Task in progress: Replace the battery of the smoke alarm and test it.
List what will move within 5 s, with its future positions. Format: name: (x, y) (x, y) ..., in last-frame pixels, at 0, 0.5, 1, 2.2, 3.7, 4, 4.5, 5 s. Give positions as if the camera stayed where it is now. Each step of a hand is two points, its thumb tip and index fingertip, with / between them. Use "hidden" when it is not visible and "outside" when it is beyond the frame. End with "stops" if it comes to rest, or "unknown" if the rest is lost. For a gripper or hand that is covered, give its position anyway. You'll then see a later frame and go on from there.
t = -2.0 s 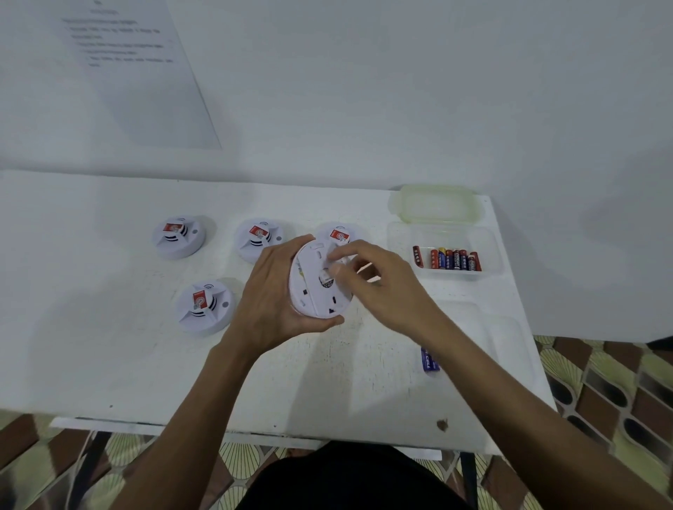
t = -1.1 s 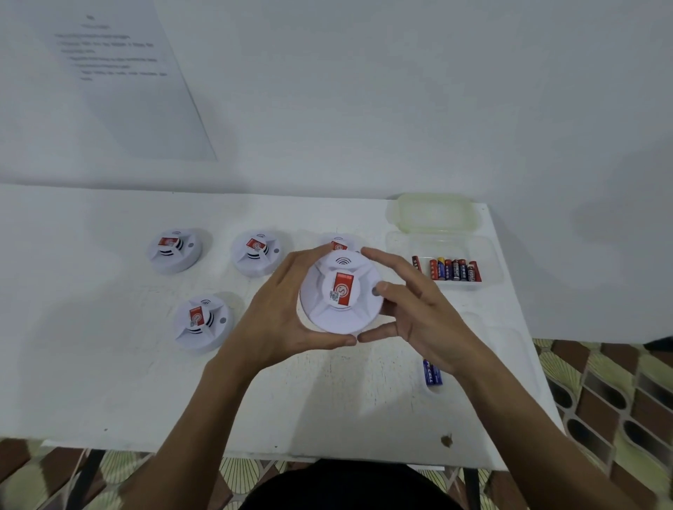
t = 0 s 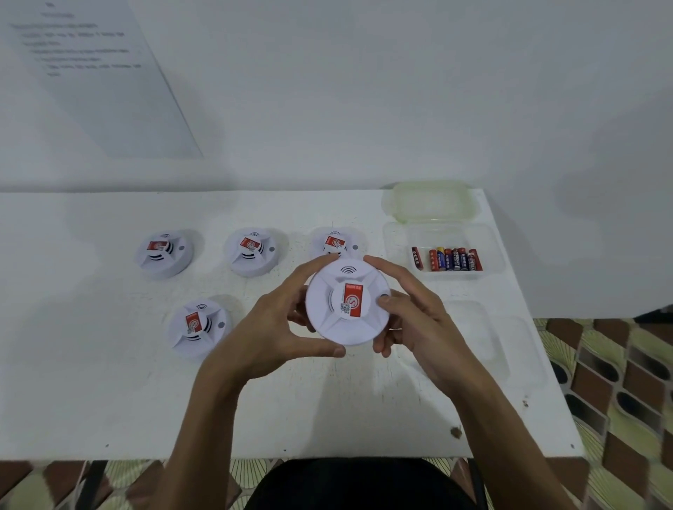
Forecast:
left hand: (348, 344)/(337, 257) (351, 344)/(340, 257) (350, 344)/(339, 256) (349, 345)/(336, 253) (350, 347)/(336, 257) (350, 345)/(336, 257) (350, 345)/(335, 257) (344, 347)/(328, 267)
right hand: (380, 295)/(362, 262) (380, 294)/(366, 262) (383, 295)/(367, 261) (364, 346)/(365, 261) (361, 349)/(366, 262) (363, 348)/(366, 263) (361, 347)/(366, 262) (348, 349)/(357, 268)

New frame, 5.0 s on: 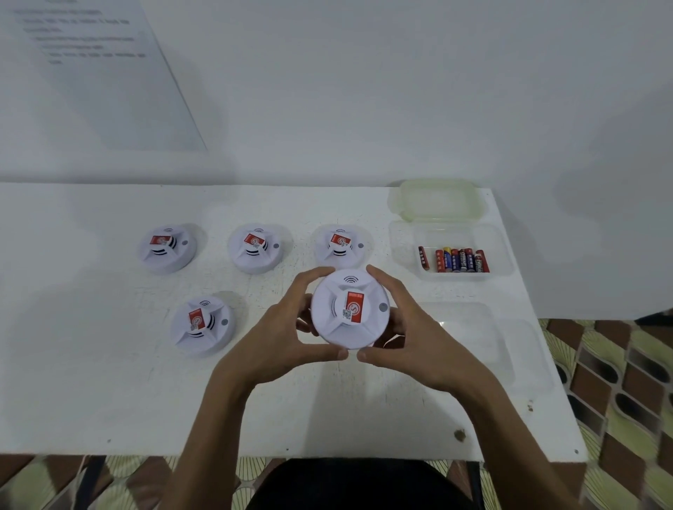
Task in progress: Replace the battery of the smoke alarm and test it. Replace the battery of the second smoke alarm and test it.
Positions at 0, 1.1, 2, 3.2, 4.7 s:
white round smoke alarm: (350, 308) (317, 326) (324, 343) stops
white round smoke alarm: (202, 324) (202, 324) (199, 325) (285, 298) (381, 292)
left hand: (351, 349)/(335, 268) (316, 355)/(304, 298) (213, 354)/(197, 297) (296, 339)/(278, 255) (406, 319)/(372, 260)
right hand: (355, 351)/(365, 268) (325, 357)/(333, 307) (227, 323)/(221, 300) (302, 302)/(298, 286) (367, 314)/(399, 255)

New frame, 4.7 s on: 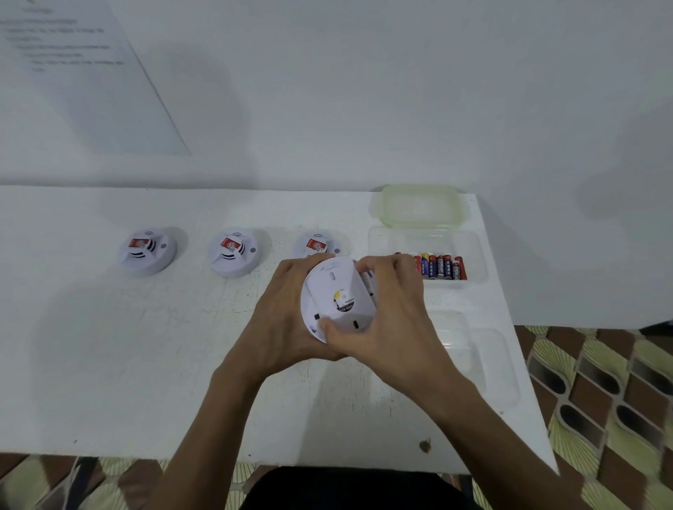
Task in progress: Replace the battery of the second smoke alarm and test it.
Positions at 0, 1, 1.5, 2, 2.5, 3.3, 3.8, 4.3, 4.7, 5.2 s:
white round smoke alarm: (336, 300) (323, 296) (316, 288) (296, 287) (300, 290) (300, 283) (299, 282) (315, 286) (341, 298) (359, 311)
white plastic mounting plate: (345, 297) (326, 294) (345, 266) (362, 303) (360, 318) hidden hidden hidden (375, 330) (375, 330)
black AA battery: hidden hidden (325, 310) (305, 308) (309, 312) (309, 305) (311, 306) (329, 300) (424, 334) (428, 374)
black AA battery: hidden hidden (311, 297) (295, 295) (297, 299) (299, 290) (295, 288) (319, 295) (365, 320) (395, 338)
left hand: (353, 327)/(330, 267) (334, 315)/(310, 255) (335, 316)/(314, 245) (316, 321)/(290, 249) (317, 323)/(297, 256) (313, 307)/(300, 240) (321, 306)/(302, 233) (335, 307)/(307, 250) (374, 335)/(335, 258) (394, 351)/(353, 274)
right hand: (316, 322)/(353, 263) (301, 318)/(332, 264) (330, 291)/(355, 250) (364, 289)/(359, 288) (359, 310)/(368, 301) (323, 298)/(327, 294) (323, 292)/(330, 287) (337, 297)/(347, 295) (428, 329)/(431, 319) (430, 361)/(424, 356)

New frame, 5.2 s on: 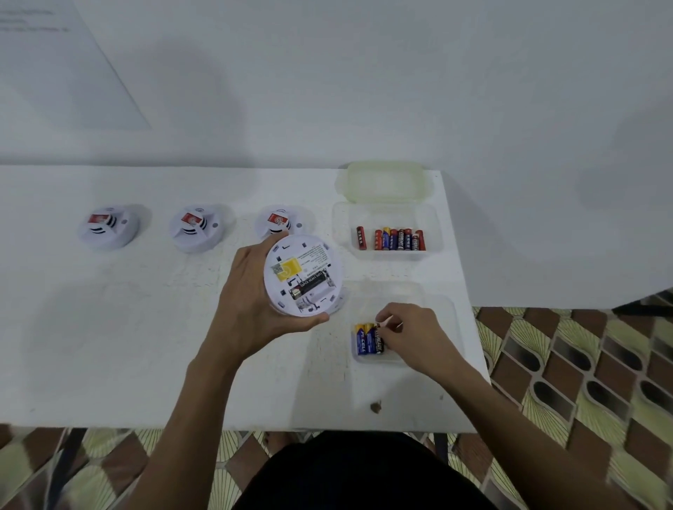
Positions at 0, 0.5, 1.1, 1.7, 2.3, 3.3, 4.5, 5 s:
white round smoke alarm: (303, 274) (297, 282) (276, 288) (298, 282) (308, 282) (279, 258) (272, 258) (267, 260)
black AA battery: (309, 284) (293, 296) (283, 308) (369, 283) (389, 336) (378, 327) stops
dark red AA battery: (362, 238) (362, 238) (362, 238) (362, 238) (362, 238) (361, 238) (282, 264) (280, 273)
left hand: (331, 309)/(298, 238) (324, 320)/(299, 239) (310, 310)/(306, 243) (318, 323)/(297, 238) (330, 321)/(308, 241) (302, 293)/(279, 220) (270, 284)/(262, 224) (275, 286)/(263, 217)
right hand: (382, 327)/(378, 323) (314, 297)/(310, 292) (298, 307)/(281, 306) (374, 283)/(376, 270) (388, 327)/(383, 317) (362, 234)/(364, 230) (290, 261)/(275, 252) (291, 270)/(266, 273)

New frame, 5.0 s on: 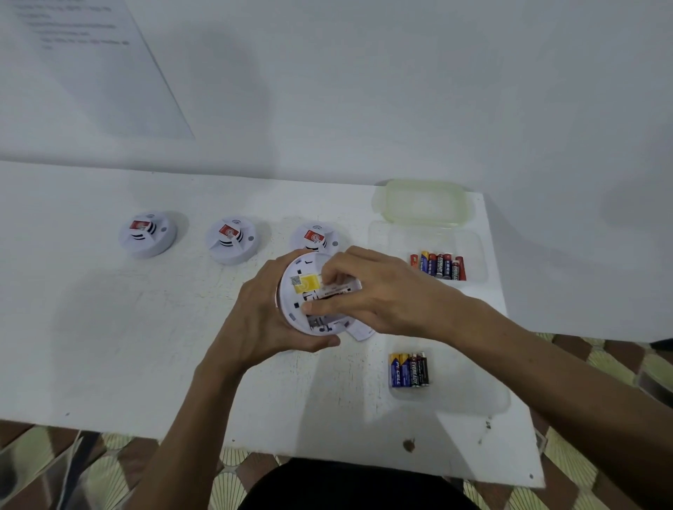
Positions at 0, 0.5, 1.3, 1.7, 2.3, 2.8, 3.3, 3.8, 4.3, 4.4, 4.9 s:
white round smoke alarm: (317, 293) (315, 286) (308, 287) (311, 283) (308, 289) (304, 288) (307, 279) (307, 273) (297, 269) (298, 270) (291, 277)
dark red AA battery: (324, 303) (321, 297) (315, 297) (317, 293) (314, 299) (310, 298) (315, 288) (316, 284) (305, 278) (307, 280) (302, 286)
orange-red AA battery: (414, 262) (413, 262) (412, 262) (403, 258) (413, 267) (405, 248) (359, 267) (325, 292) (309, 291) (310, 293) (307, 299)
left hand: (323, 321)/(315, 247) (333, 319)/(315, 242) (326, 323)/(307, 245) (332, 321)/(311, 243) (330, 326)/(311, 248) (326, 326)/(308, 248) (324, 311)/(305, 237) (320, 290)/(308, 233) (307, 300)/(290, 230) (312, 300)/(295, 243) (305, 302)/(280, 221)
right hand: (336, 301)/(311, 302) (383, 243)/(359, 232) (410, 269)/(413, 262) (415, 249)/(415, 246) (422, 265)/(406, 269) (410, 253)/(412, 249) (359, 271)/(366, 252) (333, 289)/(341, 282) (334, 285)/(333, 269) (338, 283)/(335, 271) (332, 281)/(330, 267)

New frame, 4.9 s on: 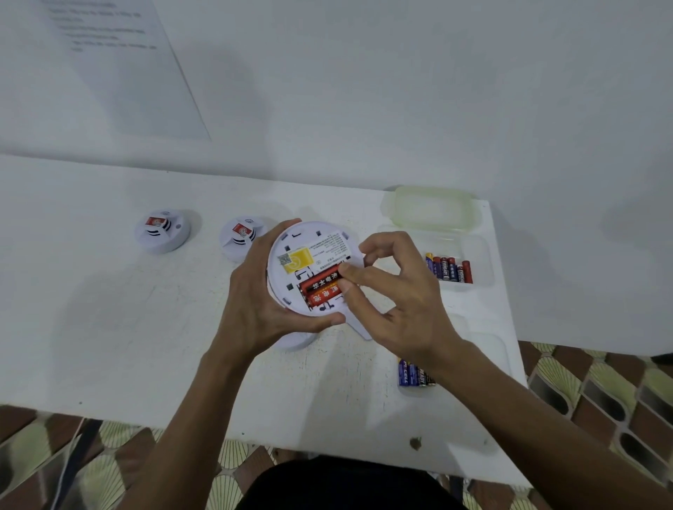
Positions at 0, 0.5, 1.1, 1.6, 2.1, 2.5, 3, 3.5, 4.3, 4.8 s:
white round smoke alarm: (313, 269) (276, 286) (251, 299) (255, 296) (272, 291) (277, 288) (274, 283) (279, 281) (315, 280) (319, 282)
white plastic mounting plate: (361, 324) (348, 317) (338, 297) (284, 269) (265, 293) (266, 287) (263, 285) (271, 284) hidden hidden
dark red AA battery: (322, 279) (283, 296) (257, 309) (262, 306) (289, 292) hidden hidden hidden hidden hidden
orange-red AA battery: (325, 292) (289, 307) (260, 320) (265, 317) hidden hidden hidden hidden hidden hidden
left hand: (327, 293)/(305, 216) (295, 321)/(268, 244) (265, 337)/(246, 256) (271, 332)/(254, 254) (278, 306)/(269, 243) (292, 313)/(273, 243) (283, 304)/(274, 233) (301, 328)/(282, 237) (304, 321)/(296, 238) (309, 328)/(302, 234)
right hand: (350, 276)/(347, 263) (349, 301)/(351, 277) (347, 303)/(358, 301) (302, 270)/(323, 273) (263, 310)/(281, 270) (262, 301)/(279, 269) (255, 290)/(277, 259) (314, 266)/(296, 263) (350, 283)/(338, 238) (356, 289)/(350, 238)

